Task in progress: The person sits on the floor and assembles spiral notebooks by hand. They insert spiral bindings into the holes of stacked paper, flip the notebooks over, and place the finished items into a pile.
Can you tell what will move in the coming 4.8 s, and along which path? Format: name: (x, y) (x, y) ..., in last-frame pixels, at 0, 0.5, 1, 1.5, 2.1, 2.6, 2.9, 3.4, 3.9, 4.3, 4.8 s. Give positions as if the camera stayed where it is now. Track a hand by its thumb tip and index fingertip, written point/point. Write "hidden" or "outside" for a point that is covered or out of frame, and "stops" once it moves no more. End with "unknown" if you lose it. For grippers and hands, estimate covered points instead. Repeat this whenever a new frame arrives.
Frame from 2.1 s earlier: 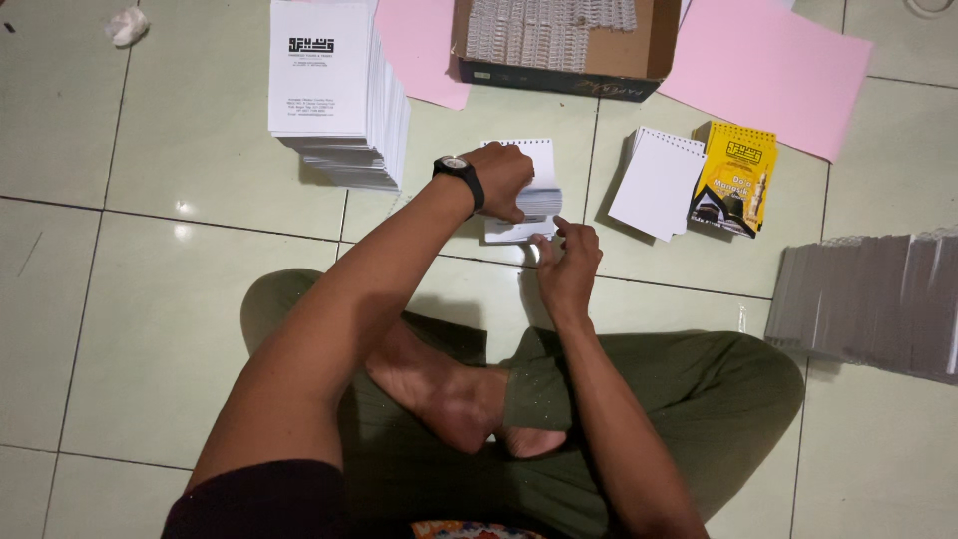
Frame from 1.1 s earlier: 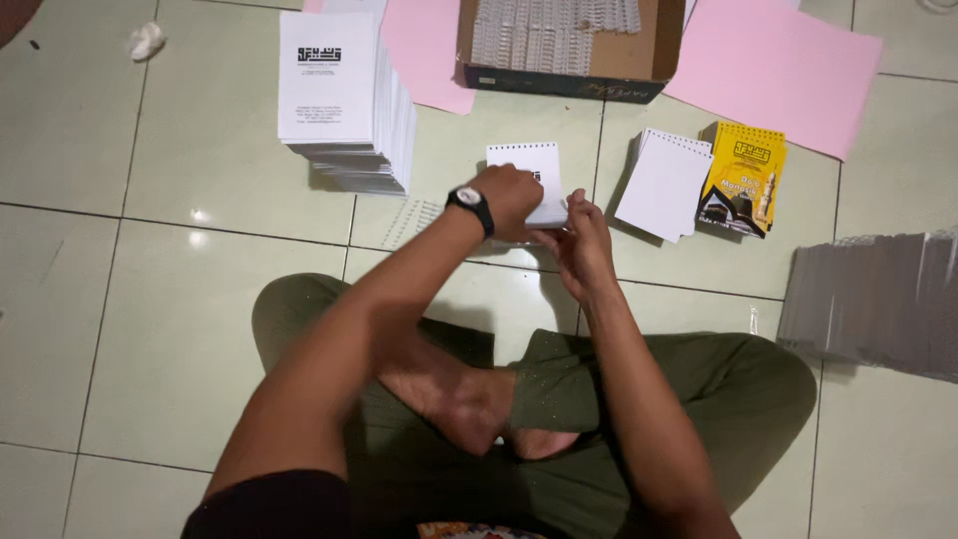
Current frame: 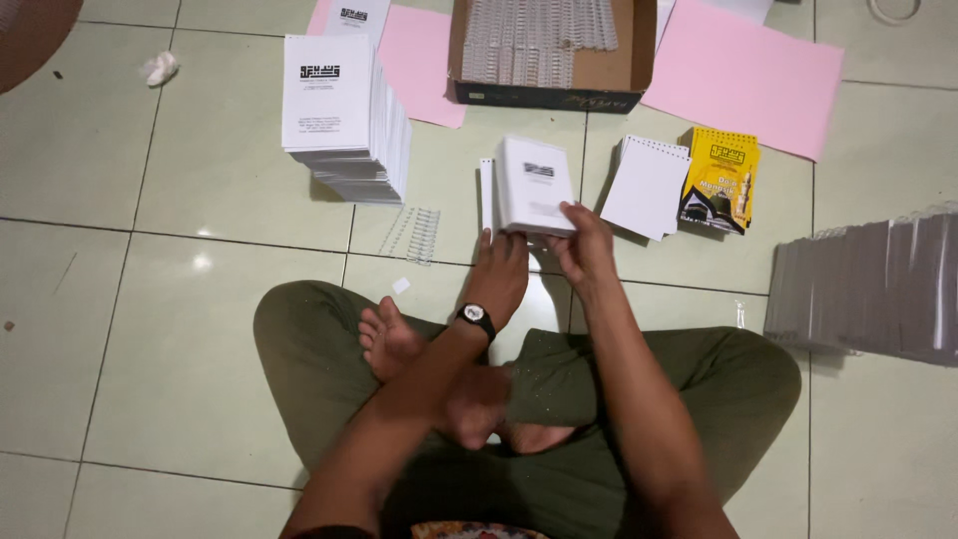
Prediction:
stack of white punched pages: (537, 186) (612, 181) (577, 194) (540, 225) (531, 256) (523, 260) (521, 254) stops
thick stack of white punched pages: (506, 201) (511, 174) (504, 135) stops
left hand: (517, 262)/(521, 239) (516, 208)/(525, 193) (505, 180)/(517, 151) (522, 234)/(496, 190) (518, 254)/(501, 223) (518, 293)/(524, 275) (513, 296)/(528, 270) (515, 276)/(522, 256) (522, 277)/(514, 260) (522, 275)/(518, 259) (525, 273)/(522, 256)
right hand: (563, 203)/(564, 201) (633, 206)/(628, 191) (603, 218)/(612, 199) (550, 254)/(557, 220) (541, 277)/(552, 252) (541, 271)/(544, 273) (554, 256)/(546, 276) (571, 252)/(549, 272) stops

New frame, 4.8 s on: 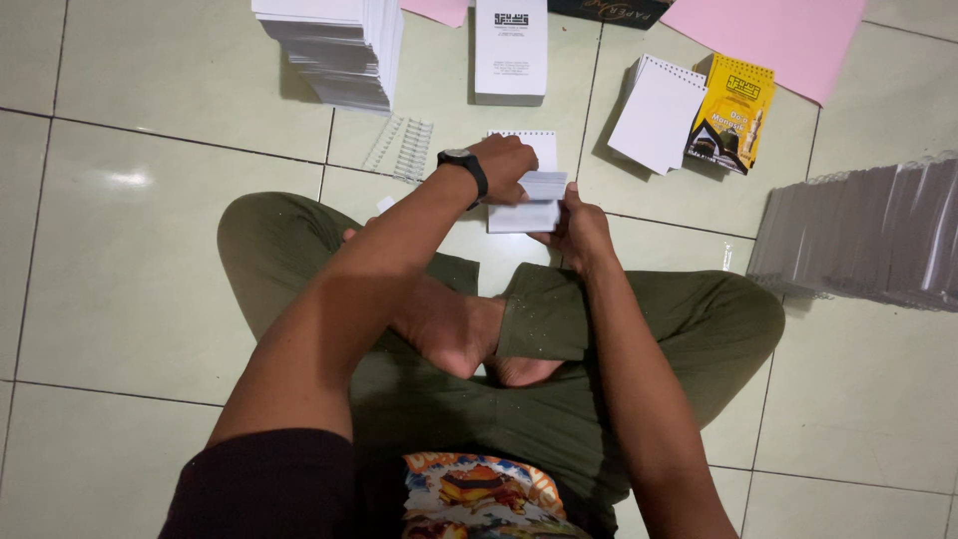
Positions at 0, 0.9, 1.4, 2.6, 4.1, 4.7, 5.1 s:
stack of white punched pages: (524, 177) (523, 176) (523, 176) (525, 177) (522, 150) (513, 177) (497, 177)
stack of white punched pages: hidden hidden hidden hidden (571, 211) (609, 217) (609, 217)
left hand: (526, 200)/(523, 181) (531, 197)/(519, 187) (530, 196)/(521, 184) (531, 194)/(525, 182) (511, 182)/(531, 165) (508, 204)/(523, 191) (494, 210)/(509, 195)
right hand: (573, 181)/(548, 201) (573, 181)/(550, 202) (569, 181)/(549, 202) (572, 180)/(550, 200) (601, 224)/(601, 214) (606, 191)/(577, 200) (554, 145)/(509, 164)

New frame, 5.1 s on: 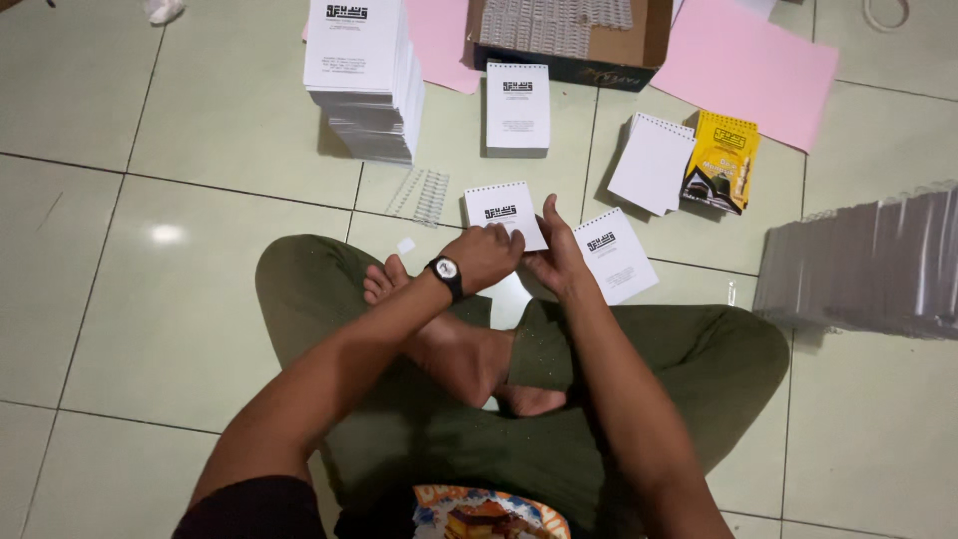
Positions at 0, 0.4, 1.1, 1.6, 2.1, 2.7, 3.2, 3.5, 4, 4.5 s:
left hand: (502, 248)/(515, 235) (508, 243)/(502, 234) (511, 232)/(506, 219) stops
right hand: (554, 188)/(515, 207) (560, 222)/(523, 231) (560, 230)/(527, 240) (558, 230)/(529, 239) (559, 230)/(529, 241) (557, 228)/(530, 240) (556, 228)/(530, 238) (556, 228)/(529, 239) (556, 230)/(529, 240) (539, 248)/(541, 238)

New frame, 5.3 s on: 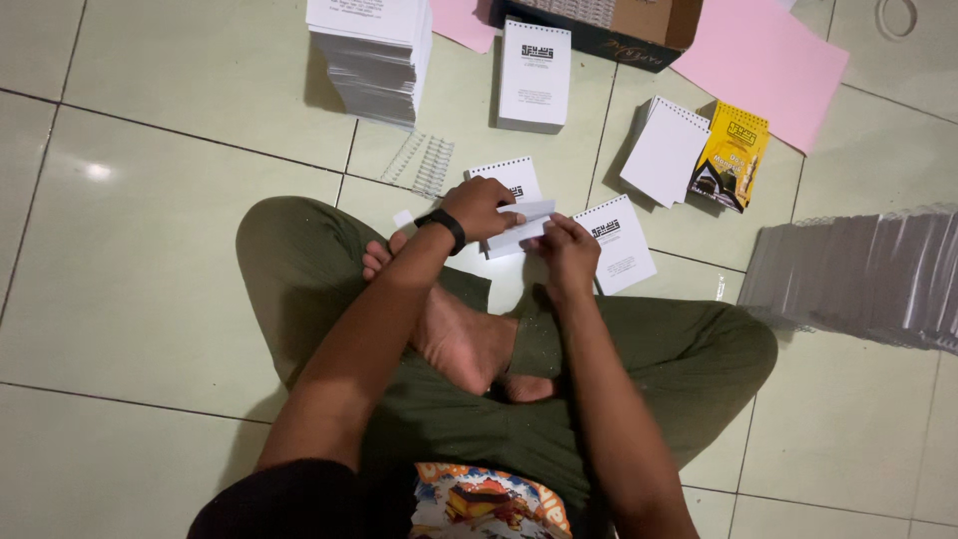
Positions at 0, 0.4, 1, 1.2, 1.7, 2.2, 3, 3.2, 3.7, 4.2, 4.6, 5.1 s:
stack of white punched pages: (509, 201) (508, 197) (509, 198) (509, 198) (509, 199) (508, 197) (518, 197) (528, 194) (522, 190) (524, 180) (530, 182) (511, 191)
left hand: (521, 220)/(517, 215) (520, 230)/(515, 219) (520, 226)/(516, 215) (519, 229)/(515, 220) (521, 225)/(518, 216) (519, 230)/(517, 217) (480, 209)/(464, 179) (483, 219)/(462, 186) (505, 179)/(500, 151) (499, 182)/(491, 157) (502, 181)/(496, 158) (496, 175)/(489, 170)
right hand: (547, 224)/(550, 215) (556, 221)/(552, 217) (558, 222)/(549, 215) (558, 223)/(549, 215) (549, 232)/(552, 220) (538, 226)/(563, 208) (540, 219)/(541, 213) (550, 220)/(548, 215) (532, 222)/(550, 196) (535, 198)/(540, 185) (545, 199)/(544, 188) (531, 219)/(540, 198)

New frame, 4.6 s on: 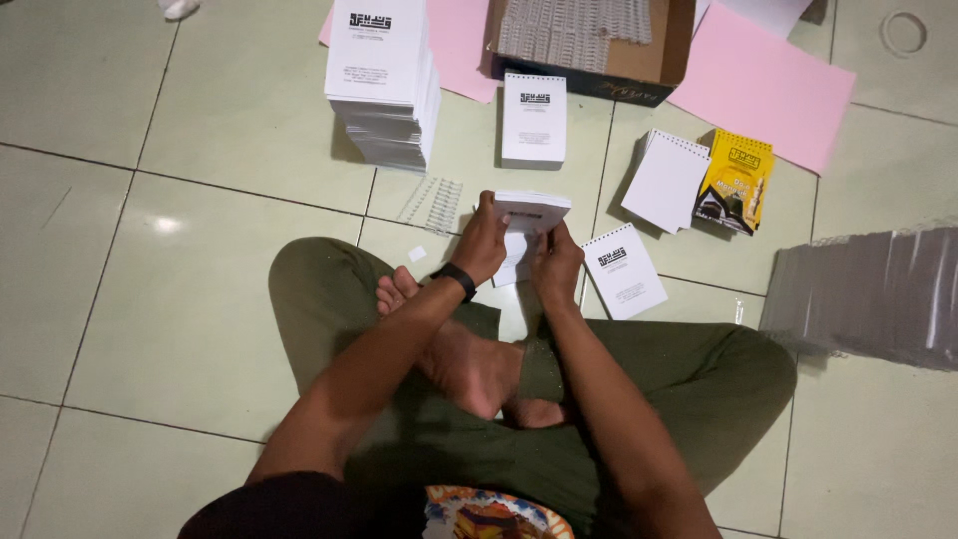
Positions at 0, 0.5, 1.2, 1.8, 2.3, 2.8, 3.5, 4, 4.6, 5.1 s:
stack of white punched pages: (530, 217) (510, 227) (510, 238) (514, 239) (516, 240) (516, 241) (513, 243) (512, 242) (513, 241) (517, 235)
left hand: (504, 218)/(497, 197) (496, 213)/(490, 209) (507, 227)/(505, 221) (511, 231)/(511, 224) (512, 233)/(511, 224) (512, 232)/(511, 225) (511, 233)/(513, 226) (510, 232)/(513, 226) (511, 231)/(511, 225) (510, 220)/(509, 208)
right hand: (546, 233)/(544, 222) (530, 252)/(539, 231) (523, 291)/(509, 258) (521, 270)/(516, 265) (522, 267)/(520, 265) (530, 264)/(520, 263) (515, 274)/(506, 275) (507, 280)/(506, 274) (504, 292)/(513, 253) (520, 256)/(551, 223)

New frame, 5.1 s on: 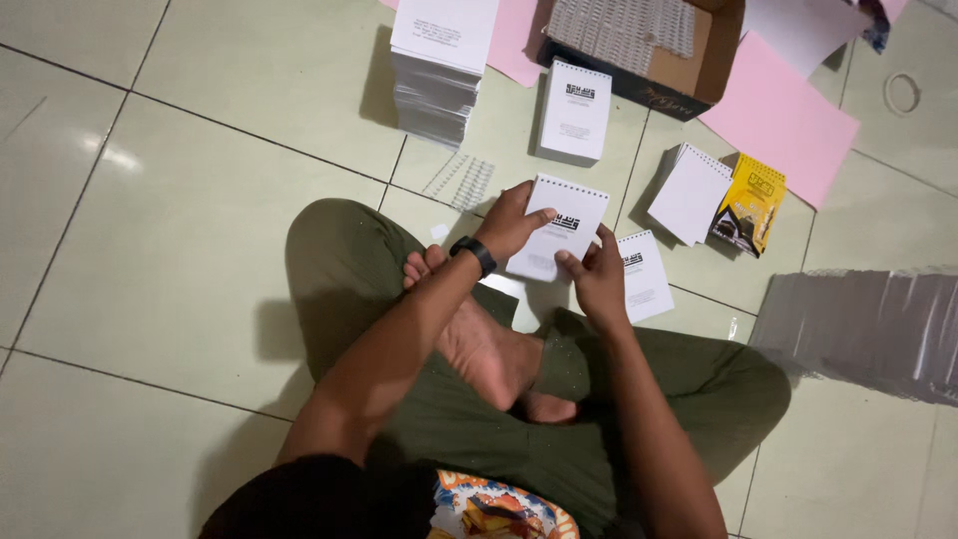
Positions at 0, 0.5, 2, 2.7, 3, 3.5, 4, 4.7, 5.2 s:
stack of white punched pages: (557, 229) (567, 214) (304, 156) stops
stack of white punched pages: (533, 253) (533, 253) (532, 227) (533, 216) (537, 222) (547, 227) (592, 220) (580, 224) (580, 227)
left hand: (554, 213)/(552, 200) (547, 212)/(539, 206) (293, 148)/(267, 142) (564, 236)/(510, 202) (524, 223)/(494, 220) (522, 232)/(511, 225) (565, 228)/(555, 198) (555, 226)/(546, 206) (551, 234)/(546, 205)
right hand: (560, 251)/(591, 222) (569, 227)/(579, 217) (529, 246)/(570, 226) (537, 242)/(576, 223) (536, 243)/(575, 224) (560, 231)/(575, 220) (592, 233)/(611, 210) (581, 243)/(591, 224) (584, 243)/(589, 232)

